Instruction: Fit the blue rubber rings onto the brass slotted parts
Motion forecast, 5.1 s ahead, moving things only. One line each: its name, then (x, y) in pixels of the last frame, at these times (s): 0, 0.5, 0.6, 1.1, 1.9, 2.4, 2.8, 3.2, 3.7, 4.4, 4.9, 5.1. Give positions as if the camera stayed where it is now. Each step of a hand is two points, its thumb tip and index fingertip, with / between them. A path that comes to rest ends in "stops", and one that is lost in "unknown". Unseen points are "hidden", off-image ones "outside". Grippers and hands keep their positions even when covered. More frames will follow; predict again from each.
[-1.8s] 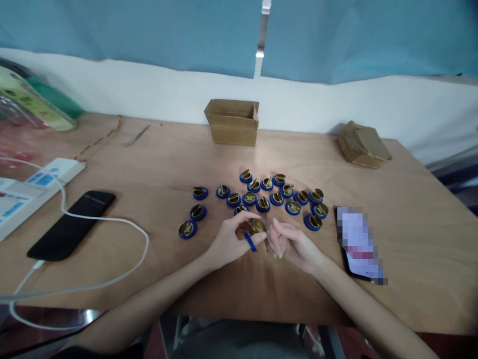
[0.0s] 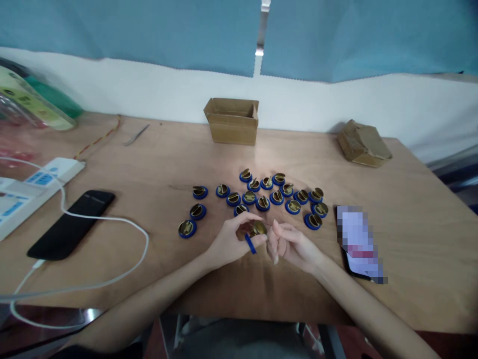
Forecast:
right hand: (273, 221)/(273, 249) (271, 223)/(279, 252) (271, 223)/(279, 252) (270, 224)/(280, 250) (271, 224)/(282, 251) (272, 224)/(283, 251) (272, 223)/(283, 250) (273, 223)/(282, 250) (273, 223)/(281, 250) (273, 222)/(276, 248) stops

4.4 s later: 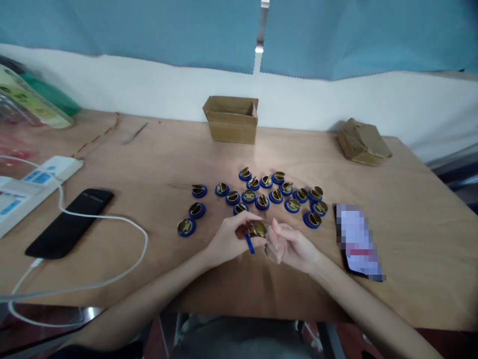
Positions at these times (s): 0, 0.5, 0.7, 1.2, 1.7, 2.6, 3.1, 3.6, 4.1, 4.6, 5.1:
right hand: (273, 220)/(275, 246) (271, 220)/(274, 247) (271, 221)/(272, 248) (271, 222)/(271, 249) (270, 222)/(268, 248) (271, 225)/(268, 250) (271, 225)/(264, 247) (271, 226)/(262, 244) (269, 224)/(251, 232) stops

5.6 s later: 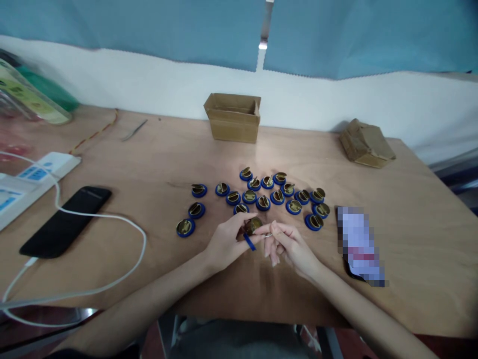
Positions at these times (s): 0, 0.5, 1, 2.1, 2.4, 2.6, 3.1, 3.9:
blue rubber ring: (249, 241) (250, 242) (250, 243) (248, 241) (249, 241) (251, 244) (251, 245) (256, 250)
brass slotted part: (253, 225) (253, 225) (253, 226) (255, 224) (255, 223) (257, 226) (254, 230) (258, 234)
left hand: (259, 235)/(256, 217) (259, 237)/(256, 216) (258, 235)/(256, 216) (259, 232)/(259, 215) (261, 234)/(258, 218) (261, 237)/(259, 220) (258, 236)/(263, 220) (256, 248)/(270, 228)
right hand: (271, 221)/(254, 235) (269, 222)/(254, 237) (269, 221)/(255, 236) (267, 221)/(270, 239) (267, 224)/(265, 235) (263, 227)/(264, 235) (265, 226)/(270, 240) (268, 226)/(279, 243)

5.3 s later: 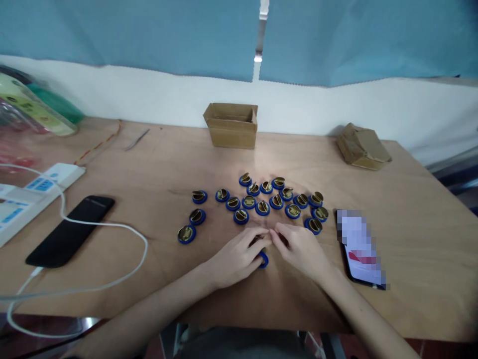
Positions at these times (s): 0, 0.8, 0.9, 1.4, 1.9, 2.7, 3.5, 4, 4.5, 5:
blue rubber ring: (261, 259) (229, 267) (225, 265) (232, 269) (232, 269) (232, 269) (232, 269) (232, 269) (232, 269) hidden
blue rubber ring: (240, 217) (240, 217) (240, 217) (242, 217) (258, 227) (268, 226) (264, 226) (263, 227) (261, 228) (257, 227)
brass slotted part: (240, 214) (240, 214) (240, 214) (241, 215) (254, 231) (265, 232) (266, 232) (265, 234) (261, 236) (256, 236)
left hand: (261, 254)/(273, 244) (224, 274)/(229, 262) (225, 278)/(227, 260) (244, 221)/(241, 211) (255, 239)/(254, 223) (252, 237)/(261, 214) (259, 239)/(264, 222) (259, 242)/(264, 224) stops
right hand: (273, 231)/(280, 243) (276, 243)/(291, 263) (279, 254)/(293, 269) (280, 269)/(290, 276) (263, 240)/(265, 239) (270, 238)/(272, 222) (270, 236)/(270, 222) (270, 237)/(268, 224) (269, 237)/(267, 224) (269, 238)/(263, 225)

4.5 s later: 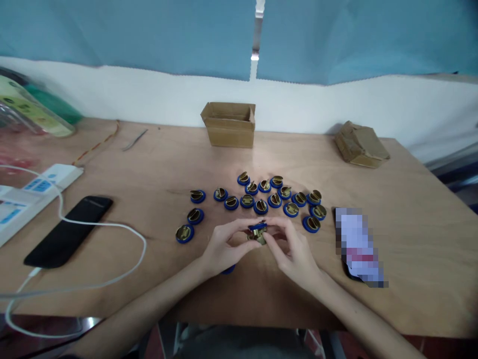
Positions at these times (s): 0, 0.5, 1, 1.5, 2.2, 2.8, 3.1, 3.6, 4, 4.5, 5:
blue rubber ring: (258, 226) (254, 226) (253, 230) (256, 233) (257, 235) (257, 236) (256, 235) (257, 235) (259, 239) (256, 232) (258, 233)
left hand: (259, 243)/(260, 221) (259, 243)/(258, 221) (262, 248)/(258, 225) (265, 251)/(262, 226) (265, 250)/(263, 227) (262, 250)/(262, 227) (263, 252)/(261, 227) (263, 252)/(262, 227) (263, 253)/(263, 229) (257, 241)/(258, 223) (256, 244)/(258, 225)
right hand: (267, 236)/(264, 223) (266, 236)/(260, 224) (267, 237)/(262, 229) (268, 235)/(266, 235) (269, 239)/(267, 241) (267, 240)/(266, 243) (265, 242)/(264, 243) (267, 242)/(265, 243) (268, 245)/(264, 246) (264, 238)/(262, 234) (266, 238)/(265, 240)

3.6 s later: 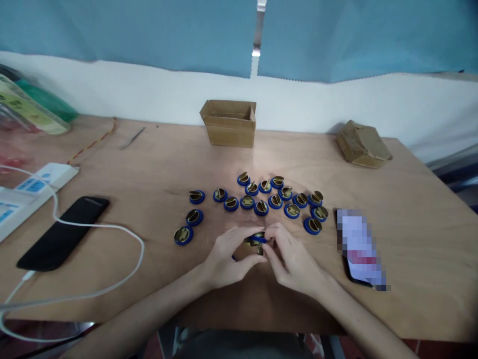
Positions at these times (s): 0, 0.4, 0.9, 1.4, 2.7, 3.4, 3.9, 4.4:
blue rubber ring: (258, 238) (260, 242) (256, 235) (258, 236) (259, 246) (255, 250) stops
left hand: (264, 256)/(263, 230) (264, 256)/(264, 232) (257, 244)/(259, 225) (256, 246)/(259, 227) (251, 243)/(257, 242) (246, 242)/(255, 249) stops
right hand: (267, 246)/(266, 246) (269, 249)/(264, 249) (265, 241)/(263, 237) (267, 240)/(266, 243) (277, 239)/(269, 231) (266, 239)/(267, 244) stops

